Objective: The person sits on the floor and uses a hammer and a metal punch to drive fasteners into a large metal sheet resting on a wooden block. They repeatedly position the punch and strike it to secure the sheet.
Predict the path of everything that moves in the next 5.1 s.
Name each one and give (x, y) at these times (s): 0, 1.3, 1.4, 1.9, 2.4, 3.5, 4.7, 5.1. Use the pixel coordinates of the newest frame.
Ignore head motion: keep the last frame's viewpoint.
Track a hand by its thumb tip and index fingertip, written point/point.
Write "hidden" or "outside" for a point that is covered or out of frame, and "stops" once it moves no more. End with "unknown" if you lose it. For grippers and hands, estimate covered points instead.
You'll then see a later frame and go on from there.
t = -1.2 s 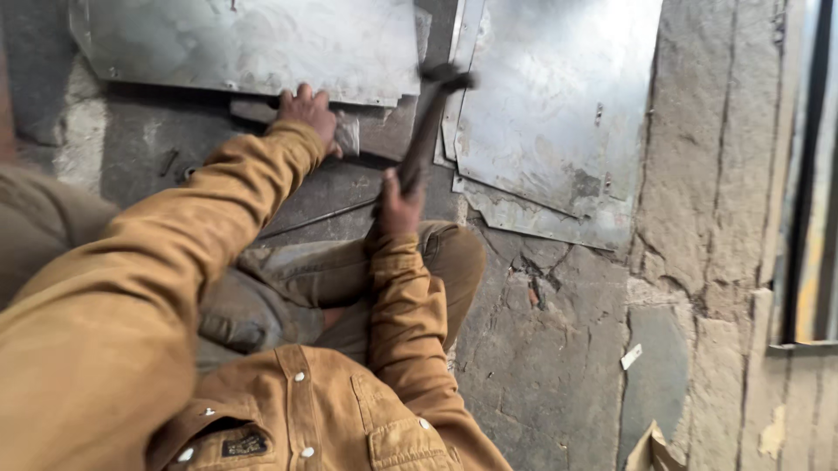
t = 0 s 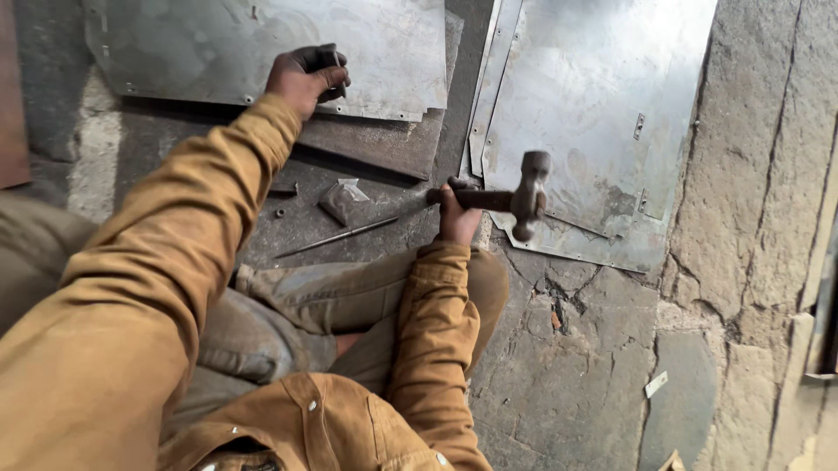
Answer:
ball-peen hammer with wooden handle: (500, 200) (462, 99) (479, 88) (439, 116) (450, 117) (413, 93) (508, 153) (519, 160)
short thick metal punch: (329, 68) (350, 90) (350, 94) (349, 59) (363, 58) (362, 63) (285, 126) (363, 71)
left hand: (342, 72)/(343, 60) (358, 99)/(354, 89) (359, 102)/(355, 93) (358, 69)/(353, 66) (371, 54)/(366, 51) (374, 61)/(365, 56) (298, 137)/(295, 118) (374, 83)/(371, 73)
right hand: (448, 187)/(455, 181) (421, 195)/(466, 157) (414, 191)/(470, 147) (411, 179)/(446, 145) (423, 169)/(461, 142) (402, 160)/(434, 121) (446, 170)/(458, 166) (452, 176)/(462, 172)

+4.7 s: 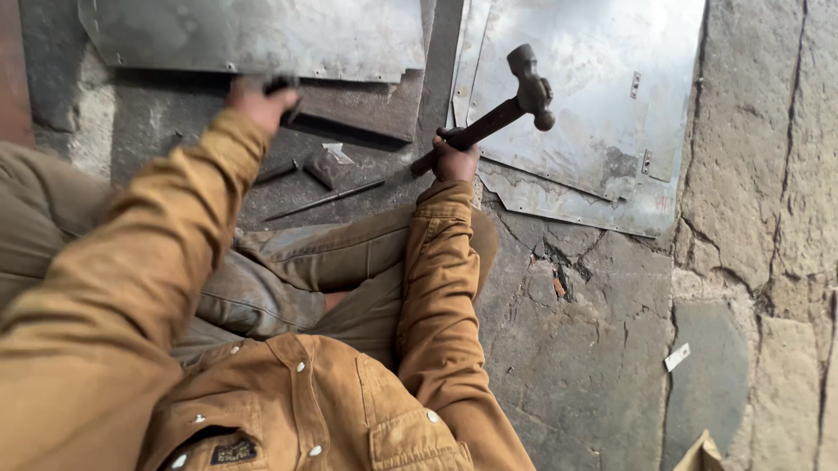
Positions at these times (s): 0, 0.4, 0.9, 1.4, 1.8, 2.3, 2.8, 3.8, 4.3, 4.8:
ball-peen hammer with wooden handle: (495, 119) (504, 120) (478, 101) (436, 143) (419, 144) (672, 40) (432, 73) (434, 102) (422, 103) outside
short thick metal punch: (281, 92) (352, 45) (364, 58) (367, 59) (369, 60) (368, 70) stops
left hand: (293, 100)/(290, 86) (363, 54)/(360, 48) (375, 67)/(371, 56) (377, 68)/(374, 57) (377, 70)/(374, 60) (375, 80)/(370, 70) stops
right hand: (438, 141)/(449, 136) (442, 141)/(451, 137) (445, 147)/(445, 146) (411, 201)/(425, 189) (400, 200)/(418, 183) (631, 38)/(604, 34) (422, 146)/(453, 105) (418, 167)/(449, 131) (405, 172)/(437, 134) (464, 85)/(522, 25)

